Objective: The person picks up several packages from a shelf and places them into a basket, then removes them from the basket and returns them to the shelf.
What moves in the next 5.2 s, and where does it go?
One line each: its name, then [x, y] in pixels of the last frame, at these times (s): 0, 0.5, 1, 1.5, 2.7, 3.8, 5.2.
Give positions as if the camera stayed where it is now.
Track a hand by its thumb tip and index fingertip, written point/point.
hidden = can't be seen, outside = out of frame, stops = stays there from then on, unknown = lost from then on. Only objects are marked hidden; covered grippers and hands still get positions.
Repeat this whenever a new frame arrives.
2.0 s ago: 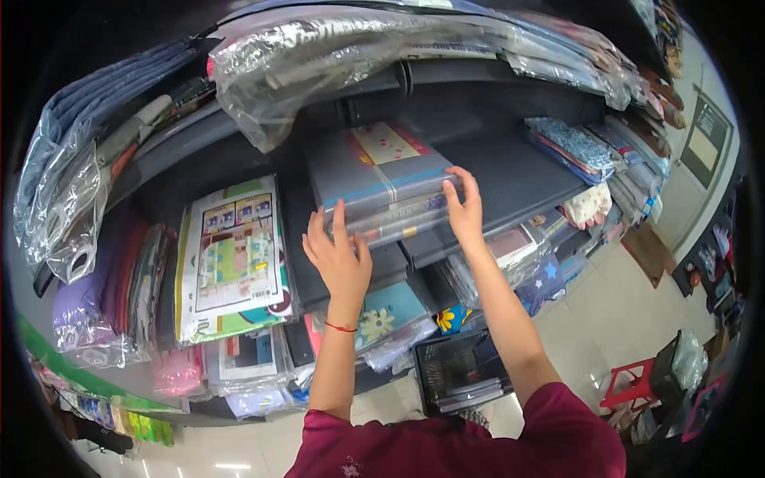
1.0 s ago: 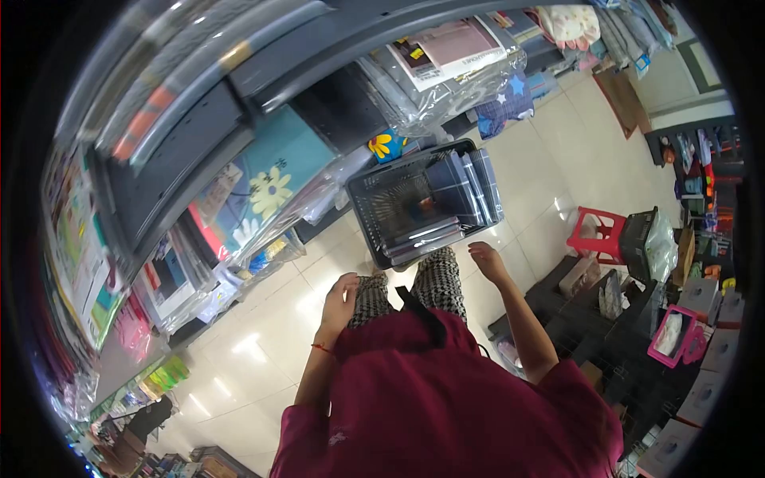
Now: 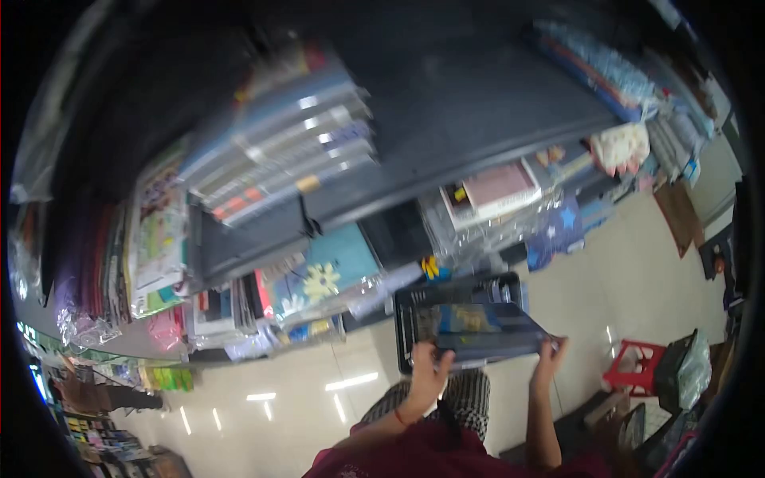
gray checked bedsheet package with blue label: [488, 330] [432, 328] [200, 105] [222, 96] hidden [245, 112] [245, 112]
blue bedsheet package with reddish edge: hidden hidden hidden hidden [446, 358] [462, 348] [153, 161]
left hand: [452, 354]/[437, 349] outside/[285, 448] [168, 189]/[155, 187] [180, 163]/[163, 147] [412, 363]/[409, 360] [430, 350]/[422, 337] [135, 266]/[117, 257]
right hand: [547, 338]/[549, 342] outside/[638, 430] [294, 106]/[305, 77] [309, 89]/[320, 61] [482, 360]/[486, 349] [506, 346]/[513, 347] [366, 105]/[375, 89]

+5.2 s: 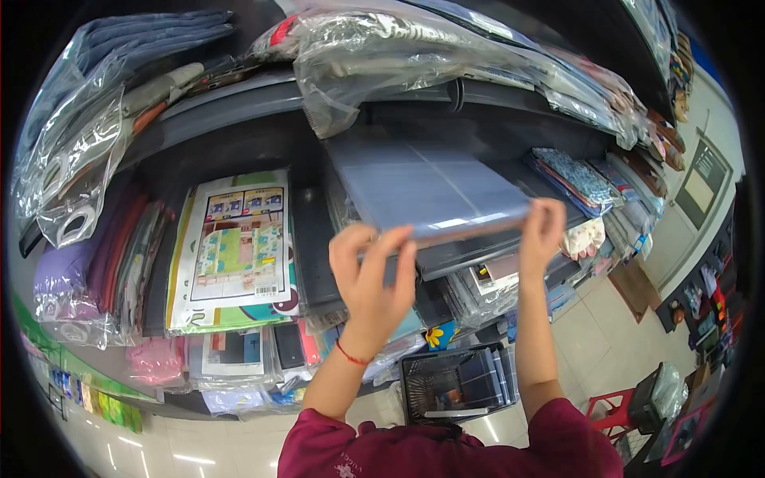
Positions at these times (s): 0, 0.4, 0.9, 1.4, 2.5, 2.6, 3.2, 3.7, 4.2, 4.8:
blue bedsheet package with reddish edge: [424, 185] [414, 153] [422, 173] stops
gray bedsheet package with orange heart: [455, 413] [455, 413] [455, 413] [454, 404] [559, 347] [582, 339] [468, 208] [422, 147] [416, 154] [407, 155]
left hand: [403, 249]/[398, 235] [378, 181]/[376, 168] [403, 351]/[407, 337] [427, 415]/[419, 410] [513, 400]/[516, 386] [526, 412]/[533, 395] [419, 271]/[419, 254] [371, 162]/[367, 145] [380, 187]/[356, 158] [374, 180]/[342, 144]
right hand: [532, 207]/[534, 202] [470, 176]/[482, 157] [492, 343]/[490, 337] [477, 412]/[483, 409] [605, 399]/[606, 395] [624, 406]/[622, 400] [567, 247]/[563, 234] [493, 150]/[483, 147] [491, 157]/[482, 156] [476, 146]/[483, 147]

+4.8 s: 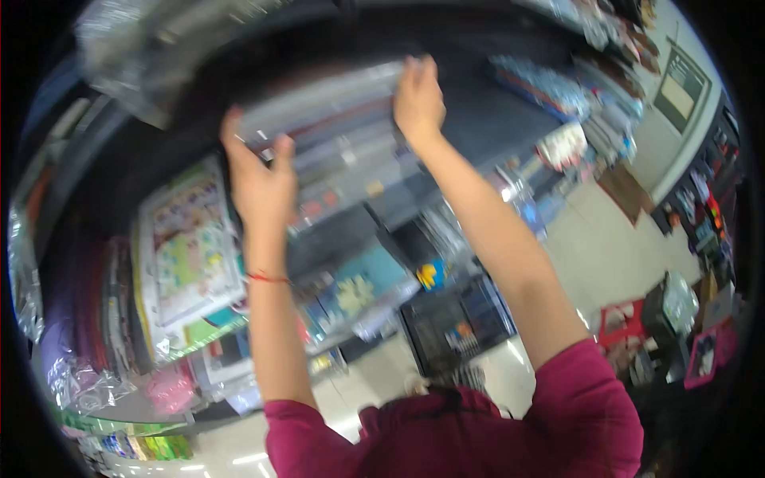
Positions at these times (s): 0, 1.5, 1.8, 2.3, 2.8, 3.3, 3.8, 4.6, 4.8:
gray bedsheet package with orange heart: [323, 96] hidden hidden [331, 81] stops
blue bedsheet package with pink label and yellow stripe: hidden [486, 308] [502, 305] [569, 267] [514, 167] [450, 118] [443, 111] [432, 117] [432, 117]
left hand: [283, 137]/[236, 110] [487, 303]/[498, 292] [496, 288]/[505, 277] [581, 281]/[586, 269] [549, 218]/[556, 200] [484, 151]/[481, 132] [469, 142]/[469, 124] [509, 313]/[512, 295] [502, 312]/[509, 294]
right hand: [406, 61]/[418, 61] [499, 334]/[502, 329] [516, 322]/[517, 319] [613, 277]/[615, 260] [583, 194]/[586, 174] [488, 143]/[486, 121] [476, 133]/[479, 109] [509, 317]/[512, 306] [503, 315]/[506, 310]

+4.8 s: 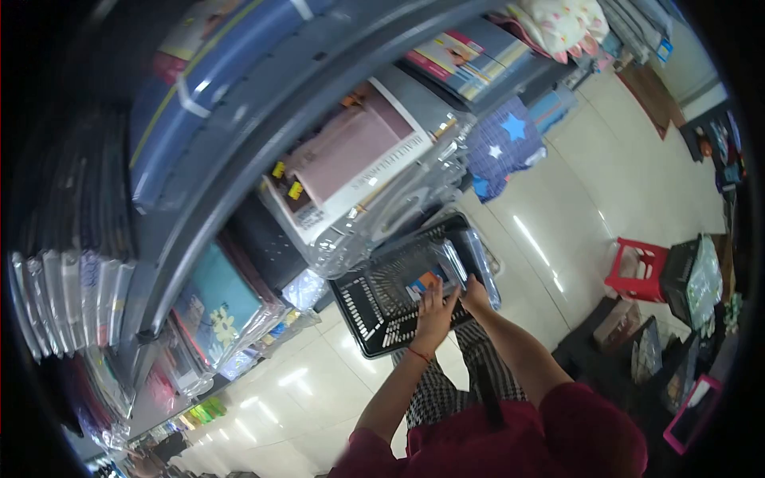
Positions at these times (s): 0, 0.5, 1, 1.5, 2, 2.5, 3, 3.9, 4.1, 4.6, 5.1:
blue bedsheet package with white stripes: [449, 268] [467, 343] [258, 115] [207, 38] [200, 31] [205, 52] stops
blue bedsheet package with white grid: [480, 265] [480, 265] [480, 265] [480, 265] [480, 265] [480, 265] [472, 259] [471, 297] [472, 324] [516, 318] [506, 338]
left hand: [445, 310]/[456, 285] [458, 383]/[469, 367] unknown
right hand: [462, 290]/[468, 280] [516, 402]/[521, 386] unknown

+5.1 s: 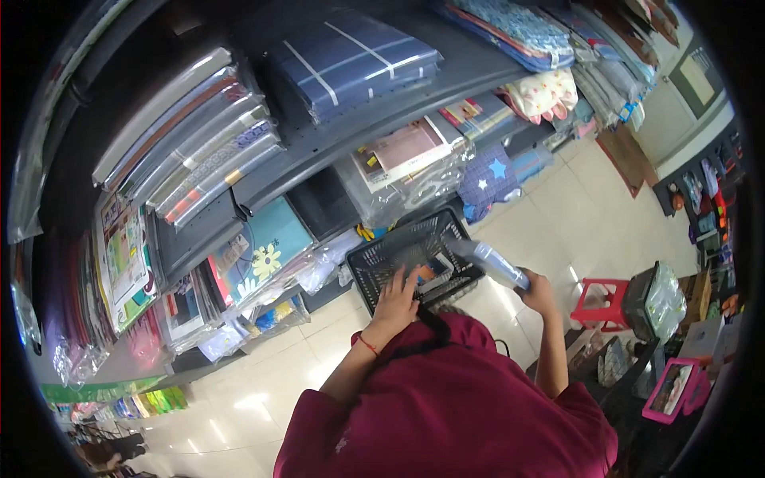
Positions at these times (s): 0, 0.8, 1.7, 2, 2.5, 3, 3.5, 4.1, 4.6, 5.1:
gray bedsheet package with orange heart: [155, 111] [155, 111] [155, 111] [155, 111] [155, 111] [131, 126] [153, 222] [431, 286] [403, 285] [409, 296]
blue bedsheet package with white grid: [490, 263] [399, 62] [342, 41] stops
left hand: [417, 305]/[418, 272] [384, 166]/[407, 136] [317, 100]/[311, 76] [330, 148]/[345, 123] [134, 225]/[111, 202] [108, 185]/[90, 167] [164, 326]/[151, 335] [419, 344]/[428, 330] [395, 325]/[396, 310] [391, 332]/[389, 316]
right hand: [519, 292]/[516, 273] [502, 122]/[471, 83] [383, 112]/[376, 67] [461, 304]/[460, 287] [435, 278]/[428, 267] [150, 124]/[135, 96] [230, 226]/[192, 210] [475, 314]/[468, 300] [425, 312]/[420, 301] [433, 318]/[432, 303]

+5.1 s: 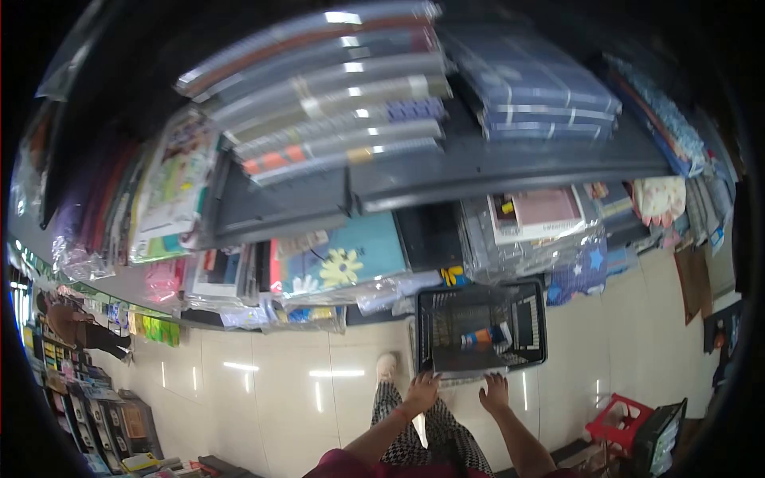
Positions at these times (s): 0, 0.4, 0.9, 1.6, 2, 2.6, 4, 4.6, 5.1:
gray checked bedsheet package with blue label: [313, 66] [313, 66] [313, 66] [313, 66] [313, 66] hidden [310, 49] [476, 396] [475, 348]
blue bedsheet package with reddish edge: [305, 36] [305, 36] [271, 31] [160, 112] [498, 442] [467, 349] [392, 436] hidden hidden
gray bedsheet package with orange heart: [469, 361] [435, 417] [435, 417] [435, 417] [435, 417] [435, 417] [435, 417] hidden hidden
left hand: [434, 391]/[440, 373] [333, 314]/[330, 281] [177, 117]/[157, 69] [117, 275]/[93, 258] outside [434, 371]/[445, 360] [208, 132]/[204, 83] outside [445, 381]/[456, 368]
right hand: [480, 391]/[485, 375] [492, 307]/[489, 287] [302, 66]/[300, 7] [388, 228]/[293, 119] [568, 449]/[575, 438] [478, 370]/[478, 357] [357, 83]/[332, 34] [559, 442]/[567, 442] [492, 378]/[491, 365]

